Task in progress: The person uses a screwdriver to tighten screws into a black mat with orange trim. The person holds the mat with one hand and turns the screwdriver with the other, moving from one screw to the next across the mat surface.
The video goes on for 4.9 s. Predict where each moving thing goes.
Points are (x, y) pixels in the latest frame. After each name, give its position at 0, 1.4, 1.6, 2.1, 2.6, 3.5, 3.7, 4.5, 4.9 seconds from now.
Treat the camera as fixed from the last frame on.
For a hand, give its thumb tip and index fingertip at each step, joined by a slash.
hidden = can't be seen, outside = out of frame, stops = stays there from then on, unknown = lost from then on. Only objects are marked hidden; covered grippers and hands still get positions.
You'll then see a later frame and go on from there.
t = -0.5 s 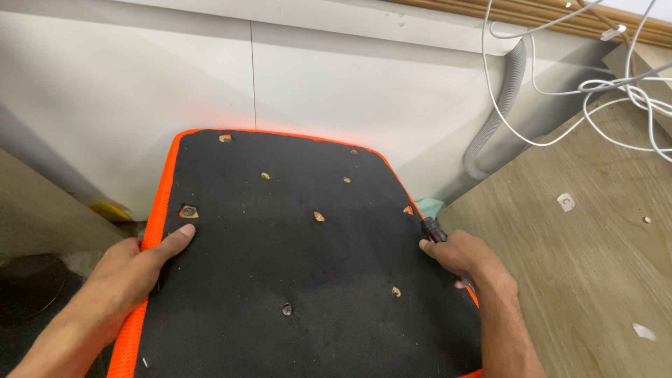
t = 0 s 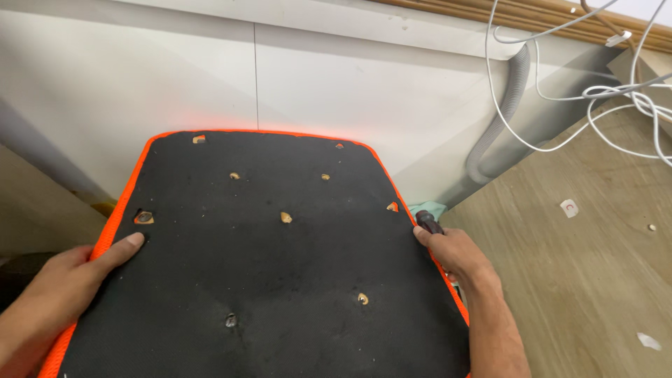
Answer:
black seat pad with orange trim: (262, 262) (280, 245) stops
red and black screwdriver: (434, 232) (262, 216) (253, 226) (257, 227) (257, 228) (229, 230) (222, 233) (255, 215) (234, 224)
left hand: (142, 236)/(127, 267) (228, 332)/(216, 310) (231, 336)/(220, 322) (233, 337)/(222, 333) (236, 341)/(218, 334) (242, 338)/(226, 329) (238, 338)/(219, 330) (243, 337)/(222, 327) (239, 340)/(216, 335)
right hand: (419, 231)/(431, 250) (246, 224)/(243, 208) (233, 245)/(232, 220) (233, 245)/(223, 215) (221, 235)/(232, 257) (190, 253)/(208, 210) (198, 262)/(212, 211) (242, 236)/(249, 213) (230, 249)/(227, 224)

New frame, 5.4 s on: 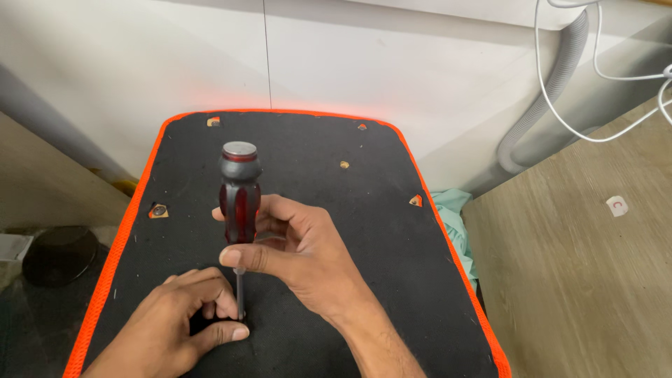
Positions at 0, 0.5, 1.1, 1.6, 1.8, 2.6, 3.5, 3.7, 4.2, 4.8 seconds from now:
red and black screwdriver: (240, 220) (273, 215) (255, 220) (266, 221) (247, 216) (240, 227) (248, 222) (262, 233) (269, 226) (265, 223)
left hand: (248, 335)/(227, 324) (254, 334)/(243, 292) (245, 335)/(246, 277) (245, 333)/(242, 273) (250, 334)/(243, 277) (245, 345)/(239, 281) (241, 341)/(242, 277) (240, 340)/(238, 261) (238, 338)/(243, 271) (236, 335)/(238, 264)
right hand: (228, 255)/(228, 213) (240, 246)/(245, 211) (237, 251)/(241, 205) (235, 254)/(235, 215) (234, 250)/(238, 216) (236, 255)/(228, 217) (242, 251)/(231, 212) (234, 269)/(247, 231) (241, 252)/(251, 221) (232, 253)/(239, 203)

